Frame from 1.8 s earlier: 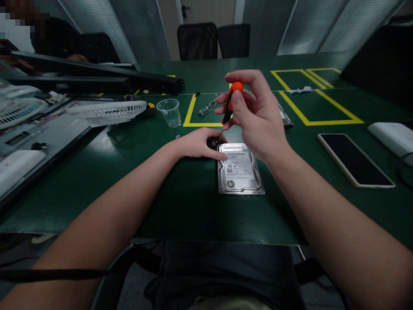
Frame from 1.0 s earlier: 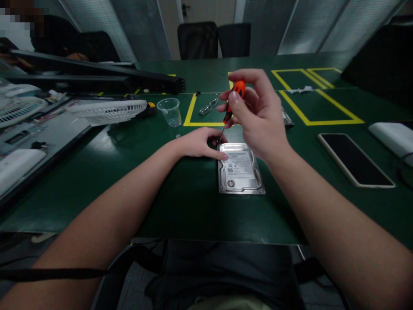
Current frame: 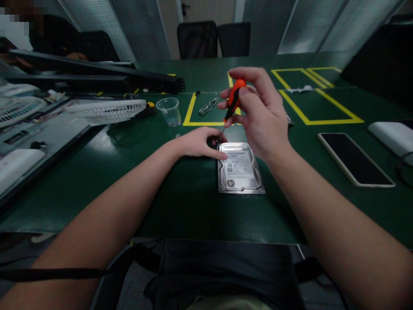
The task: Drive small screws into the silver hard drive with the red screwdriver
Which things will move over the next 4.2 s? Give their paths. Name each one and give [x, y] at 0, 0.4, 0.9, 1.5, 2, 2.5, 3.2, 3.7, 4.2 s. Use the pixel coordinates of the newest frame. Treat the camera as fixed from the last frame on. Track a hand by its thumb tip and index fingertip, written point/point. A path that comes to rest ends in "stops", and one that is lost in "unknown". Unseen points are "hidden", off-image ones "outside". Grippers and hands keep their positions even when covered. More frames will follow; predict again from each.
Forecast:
right hand: [240, 82]/[231, 76] [229, 89]/[236, 84] [246, 81]/[235, 75] [231, 91]/[235, 81] [244, 84]/[235, 78] [234, 92]/[236, 84] [234, 93]/[237, 78] [241, 91]/[232, 76] [231, 95]/[228, 82]

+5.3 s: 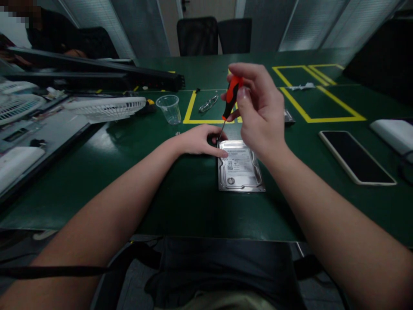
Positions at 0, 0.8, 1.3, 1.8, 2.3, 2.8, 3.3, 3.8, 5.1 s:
right hand: [235, 87]/[227, 71] [234, 87]/[224, 74] [227, 97]/[226, 78] [232, 93]/[225, 75] [237, 93]/[225, 72] [232, 91]/[223, 69] [236, 91]/[221, 72] [231, 95]/[228, 77] [221, 103]/[220, 73]

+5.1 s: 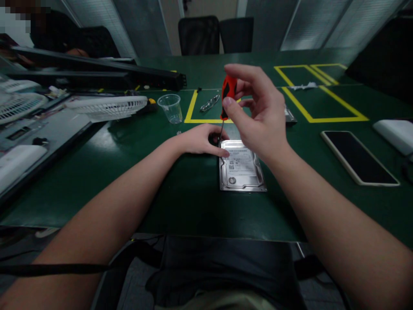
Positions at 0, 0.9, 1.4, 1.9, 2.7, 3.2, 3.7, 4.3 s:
right hand: [223, 102]/[223, 71] [223, 105]/[222, 71] [218, 109]/[221, 73] [222, 105]/[221, 72] [232, 94]/[225, 71] [232, 93]/[225, 74] [236, 90]/[226, 73] [236, 93]/[233, 74]

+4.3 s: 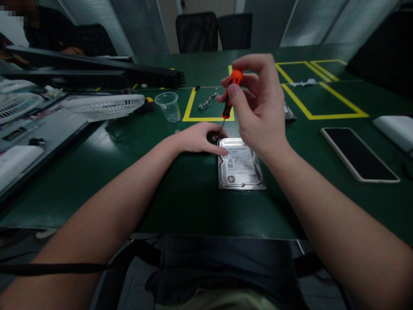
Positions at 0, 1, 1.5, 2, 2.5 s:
right hand: [233, 89]/[229, 70] [229, 90]/[229, 72] [244, 84]/[229, 67] [231, 90]/[228, 68] [243, 86]/[232, 70]

